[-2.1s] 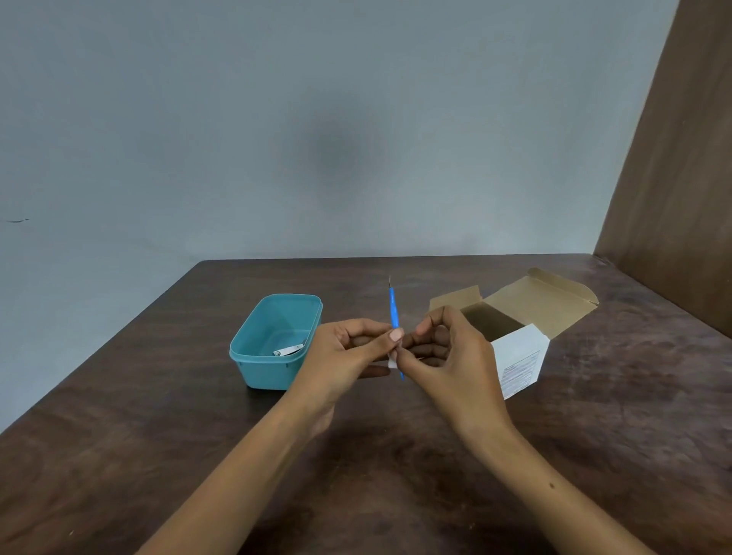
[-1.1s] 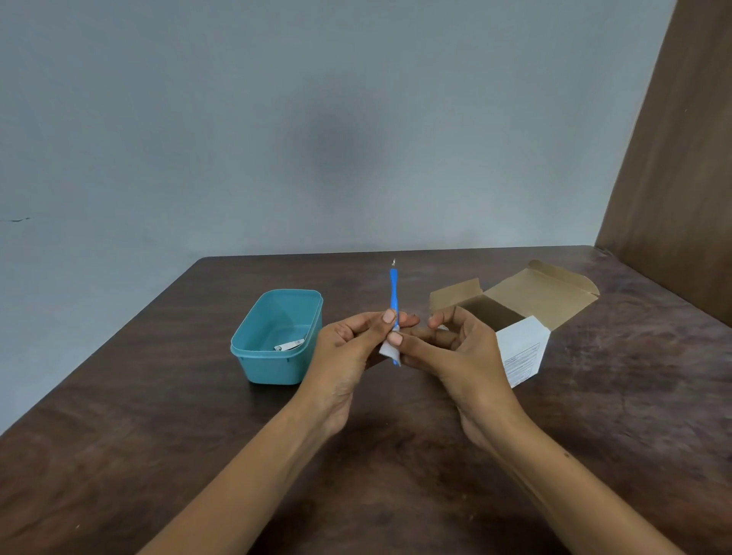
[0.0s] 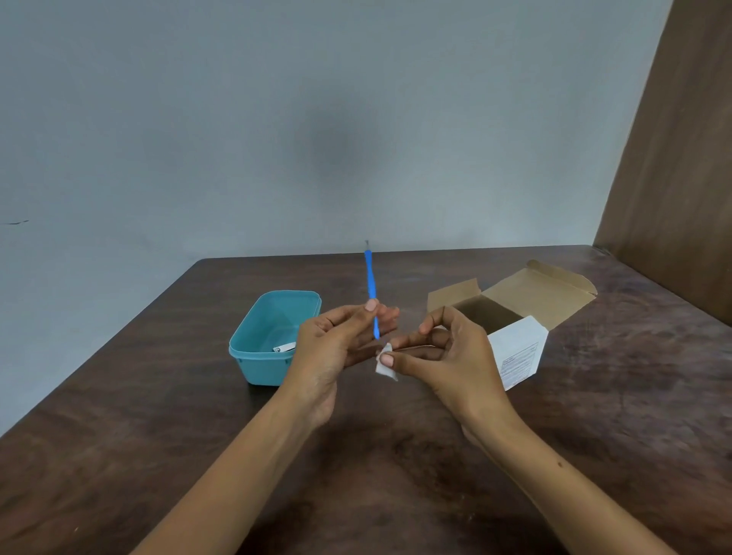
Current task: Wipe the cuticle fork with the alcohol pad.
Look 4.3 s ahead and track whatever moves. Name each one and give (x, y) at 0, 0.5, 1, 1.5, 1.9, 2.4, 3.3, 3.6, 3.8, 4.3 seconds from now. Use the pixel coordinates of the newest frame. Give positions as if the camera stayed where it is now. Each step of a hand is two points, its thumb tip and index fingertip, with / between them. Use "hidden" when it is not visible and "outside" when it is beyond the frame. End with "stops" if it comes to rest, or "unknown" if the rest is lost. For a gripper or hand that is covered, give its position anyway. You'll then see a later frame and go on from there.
blue cuticle fork: (372, 289) (410, 307) (414, 293) (434, 293) (436, 294) (441, 295) (437, 298) (433, 307) stops
white alcohol pad: (385, 363) (413, 321) (411, 316) (416, 310) (414, 311) (414, 312) (410, 311) (398, 321) stops
left hand: (375, 306)/(389, 309) (395, 338)/(405, 323) (397, 323)/(399, 319) (407, 335)/(410, 329) (400, 324)/(409, 333) (402, 318)/(409, 335) (394, 320)/(400, 340) (393, 321)/(393, 346) (395, 322)/(398, 348) (389, 316)/(390, 348)
right hand: (381, 358)/(415, 336) (416, 318)/(439, 306) (415, 315)/(437, 303) (419, 312)/(450, 294) (421, 310)/(450, 286) (418, 314)/(454, 287) (418, 314)/(445, 276) (401, 324)/(426, 293) (405, 322)/(432, 290) (405, 323)/(433, 296)

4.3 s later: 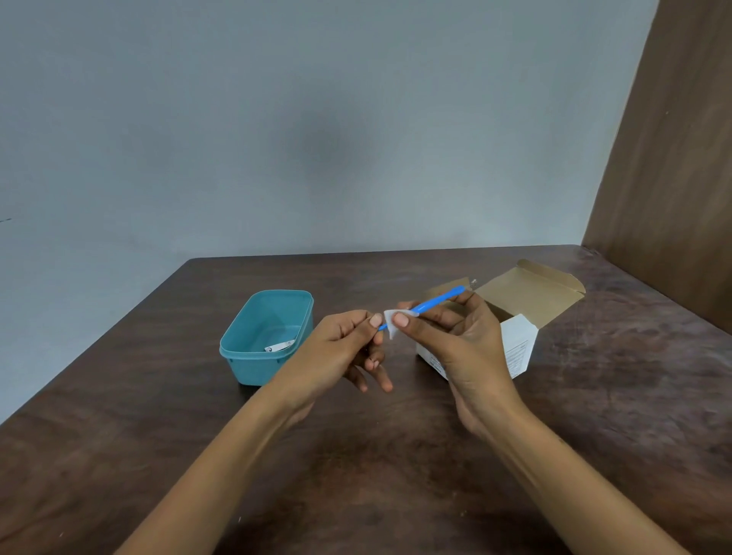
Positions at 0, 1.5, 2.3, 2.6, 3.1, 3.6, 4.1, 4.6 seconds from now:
blue cuticle fork: (424, 307) (400, 320) (395, 321) (397, 320) (391, 324) (393, 321) (387, 327) (389, 328)
white alcohol pad: (393, 319) (415, 304) (411, 303) (419, 299) (418, 301) (417, 300) (411, 309) (413, 312)
left hand: (381, 314)/(382, 346) (395, 325)/(400, 327) (385, 321)/(397, 335) (383, 318)/(394, 347) (382, 320)/(392, 349) (391, 336)/(393, 327) (390, 333)/(395, 321) (393, 335)/(395, 321)
right hand: (397, 321)/(425, 294) (414, 304)/(451, 280) (410, 312)/(452, 279) (417, 300)/(462, 268) (415, 303)/(460, 273) (416, 302)/(457, 273) (409, 315)/(449, 284) (408, 314)/(455, 283)

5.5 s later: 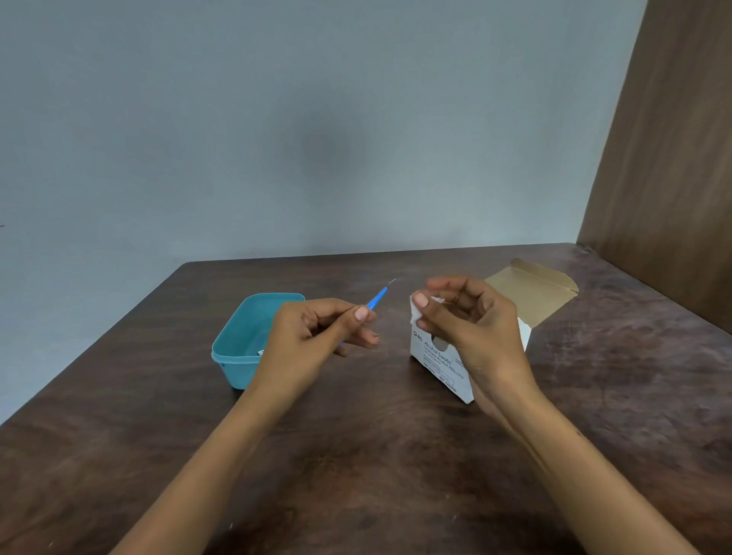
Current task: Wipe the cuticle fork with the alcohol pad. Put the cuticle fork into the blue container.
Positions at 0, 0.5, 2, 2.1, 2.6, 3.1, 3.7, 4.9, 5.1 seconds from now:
blue cuticle fork: (365, 311) (372, 337) (376, 349) (376, 349) (344, 324) (269, 317) hidden hidden hidden
white alcohol pad: (416, 306) (411, 316) (403, 313) (404, 312) (410, 302) (384, 324) (380, 330) (398, 338) (434, 398)
left hand: (365, 309)/(375, 314) (376, 318)/(389, 341) (385, 334)/(393, 354) (385, 335)/(393, 353) (355, 302)/(362, 322) (276, 295)/(276, 316) (279, 297)/(271, 312) (354, 317)/(357, 319) (391, 365)/(397, 362)
right hand: (415, 298)/(427, 284) (410, 301)/(426, 296) (404, 310)/(412, 307) (406, 309)/(415, 308) (415, 296)/(425, 298) (387, 320)/(393, 321) (383, 328)/(387, 329) (402, 331)/(407, 332) (436, 387)/(442, 383)

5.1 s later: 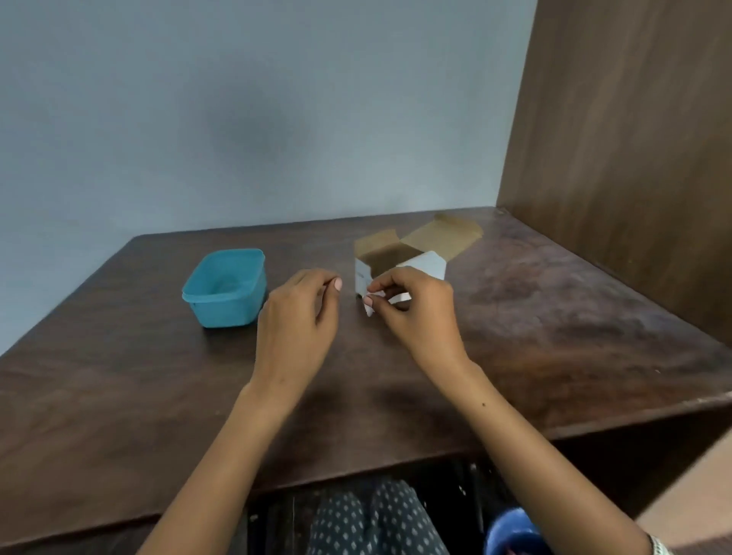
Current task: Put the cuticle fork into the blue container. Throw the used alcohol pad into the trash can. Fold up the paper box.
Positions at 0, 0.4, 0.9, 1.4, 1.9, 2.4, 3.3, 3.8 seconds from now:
white alcohol pad: (368, 304) (606, 476) outside hidden hidden hidden hidden hidden
white paper box: (399, 272) (399, 272) (399, 272) (399, 272) (399, 272) (399, 272) (376, 274) (375, 274)
left hand: (334, 279)/(339, 279) (564, 433)/(570, 416) (610, 533)/(609, 530) (604, 531)/(604, 528) (661, 452)/(671, 435) (367, 311)/(367, 298) (367, 294)/(357, 267) (361, 294)/(353, 268)
right hand: (370, 297)/(373, 293) (599, 466)/(609, 459) outside outside (648, 501)/(643, 495) (420, 312)/(442, 292) (378, 313)/(402, 275) (385, 310)/(408, 272)

